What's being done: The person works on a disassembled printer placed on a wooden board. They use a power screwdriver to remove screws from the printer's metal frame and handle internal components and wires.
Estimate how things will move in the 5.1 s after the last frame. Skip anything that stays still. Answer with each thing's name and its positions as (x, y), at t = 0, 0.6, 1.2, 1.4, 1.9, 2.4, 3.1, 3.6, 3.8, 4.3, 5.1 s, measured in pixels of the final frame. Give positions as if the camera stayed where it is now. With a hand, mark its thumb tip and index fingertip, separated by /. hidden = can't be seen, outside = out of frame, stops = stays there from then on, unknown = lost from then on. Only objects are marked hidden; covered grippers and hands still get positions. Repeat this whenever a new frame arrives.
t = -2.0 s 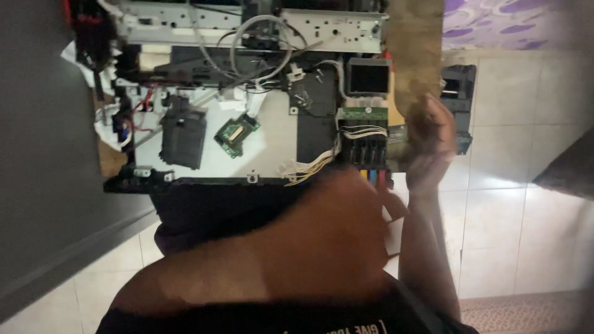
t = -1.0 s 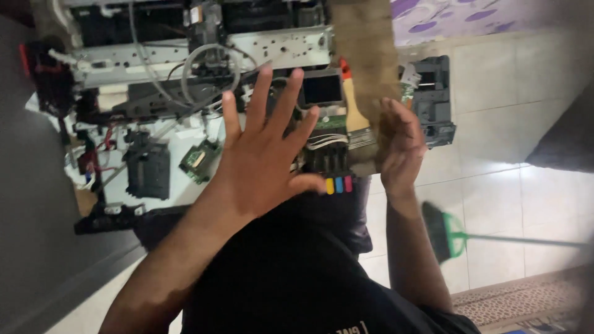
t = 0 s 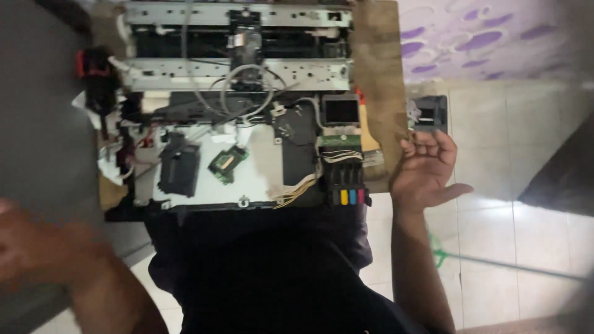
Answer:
wooden paintbrush with red tip: (368, 137) (368, 137) (368, 137) (368, 137) (368, 137) (368, 137) (368, 137) (374, 133) (376, 132) (322, 215) (247, 190)
left hand: (21, 216)/(16, 223) outside (62, 148)/(53, 138) (66, 140)/(62, 134) (125, 153)/(113, 130) (242, 279)/(251, 253) (205, 196)/(235, 207) (229, 188)/(261, 205) (226, 192)/(260, 211) (247, 250)/(254, 239) (234, 189)/(240, 182)
right hand: (470, 191)/(437, 136) (456, 161)/(416, 129) (440, 153)/(409, 130) (443, 153)/(410, 130) (424, 139)/(412, 128) (411, 115)/(400, 105) (387, 48)/(385, 47) (358, 144)/(370, 128) (365, 129)/(377, 119) (329, 203)/(343, 174) (409, 156)/(422, 140)

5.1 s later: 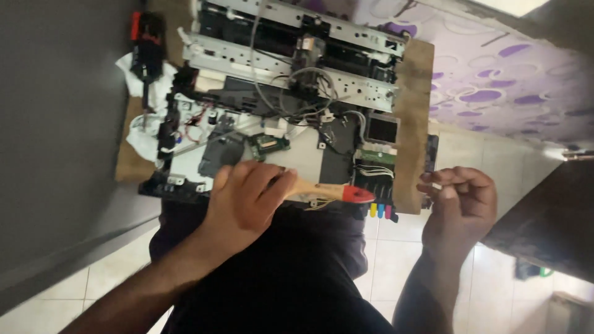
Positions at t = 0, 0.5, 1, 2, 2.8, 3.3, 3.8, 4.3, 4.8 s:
disassembled printer: (283, 113) (283, 113) (283, 113) (290, 112) (345, 152) (303, 120) (289, 108) (292, 114) (292, 114)
wooden paintbrush with red tip: (302, 187) (297, 185) (214, 105) stops
left hand: (286, 184)/(292, 178) (269, 197)/(287, 174) (270, 249)/(279, 231) (250, 198)/(271, 207) (264, 138)/(269, 150) (213, 68)/(220, 85) (198, 50)/(179, 80) (194, 67)/(175, 44) (276, 156)/(284, 137)
right hand: (445, 183)/(457, 172) (445, 163)/(433, 145) (455, 52)/(417, 30) (447, 17)/(390, 16) (522, 200)/(464, 173) (476, 237)/(435, 186) (414, 207)/(431, 179) (354, 212)/(360, 197) (365, 227)/(367, 211)

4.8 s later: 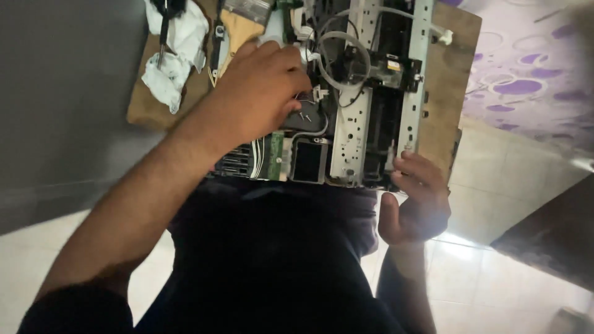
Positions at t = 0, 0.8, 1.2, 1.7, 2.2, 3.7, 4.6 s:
small thin metal spring: hidden hidden hidden hidden hidden (283, 107) (369, 149)
left hand: (298, 109)/(309, 88) (293, 92)/(300, 91) (290, 109)/(306, 86) (286, 99)/(309, 92) (282, 89)/(299, 88) (279, 110)/(272, 109) (352, 156)/(369, 131)
right hand: (389, 190)/(393, 174) (391, 192)/(394, 174) (376, 194)/(376, 176) (375, 193)/(375, 177) (380, 191)/(380, 176) (375, 249)/(429, 153) (363, 164)/(370, 155)

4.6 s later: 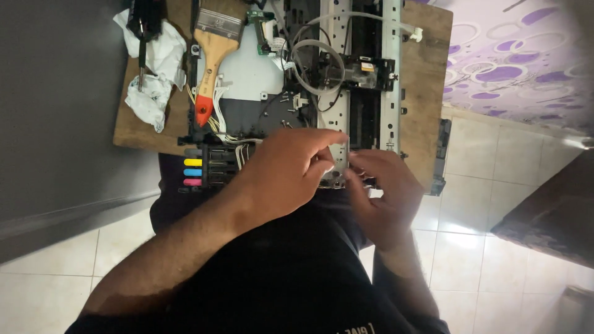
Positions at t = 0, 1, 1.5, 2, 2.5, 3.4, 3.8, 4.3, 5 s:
small thin metal spring: (347, 153) (351, 158) (339, 146) hidden hidden hidden hidden hidden (324, 124)
left hand: (331, 161)/(346, 136) (342, 163)/(345, 158) (336, 132)/(326, 146) (333, 136)/(326, 147) (332, 133)/(327, 145) (325, 137)/(326, 146) (326, 121)/(330, 126) (329, 120)/(330, 122) (319, 133)/(301, 77)
right hand: (343, 168)/(350, 159) (355, 167)/(356, 169) (366, 162)/(372, 146) (367, 166)/(370, 154) (371, 161)/(361, 151) (338, 151)/(339, 148) (339, 153)/(336, 154) (336, 154)/(334, 150) (334, 150)/(332, 151)

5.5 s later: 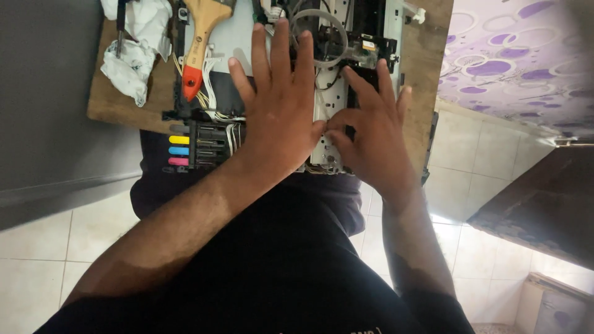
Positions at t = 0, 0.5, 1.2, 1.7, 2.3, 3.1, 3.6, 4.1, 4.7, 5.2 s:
left hand: (330, 125)/(307, 37) (321, 121)/(310, 31) (281, 75)/(286, 9) outside outside outside outside outside outside outside
right hand: (331, 132)/(328, 137) (328, 130)/(327, 141) (395, 151)/(407, 137) (382, 158)/(392, 141) (379, 163)/(387, 148) (366, 162)/(375, 147) (363, 165)/(369, 149) (324, 105)/(330, 88) outside (261, 1)/(257, 5)

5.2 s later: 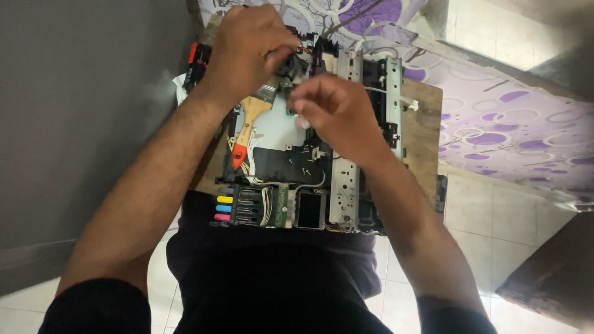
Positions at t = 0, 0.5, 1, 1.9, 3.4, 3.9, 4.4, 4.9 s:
black and red power screwdriver: (197, 69) (197, 69) (197, 69) (197, 69) (183, 55) (347, 164) (465, 230) (432, 209)
thin gray plastic strip: (295, 79) (291, 112) (285, 109) stops
left hand: (295, 48)/(296, 45) (270, 80)/(287, 73) (257, 115)/(258, 95) (259, 132)/(247, 116) (176, 97)/(172, 105) (237, 216)/(234, 224) (287, 179)/(289, 167) (276, 160)/(300, 156)
right hand: (296, 104)/(293, 107) (287, 160)/(286, 168) (281, 174)/(271, 153) (372, 242)/(368, 210) (381, 225)/(381, 210) (351, 247)/(363, 151) (455, 236)/(459, 213) (433, 220)/(425, 197)

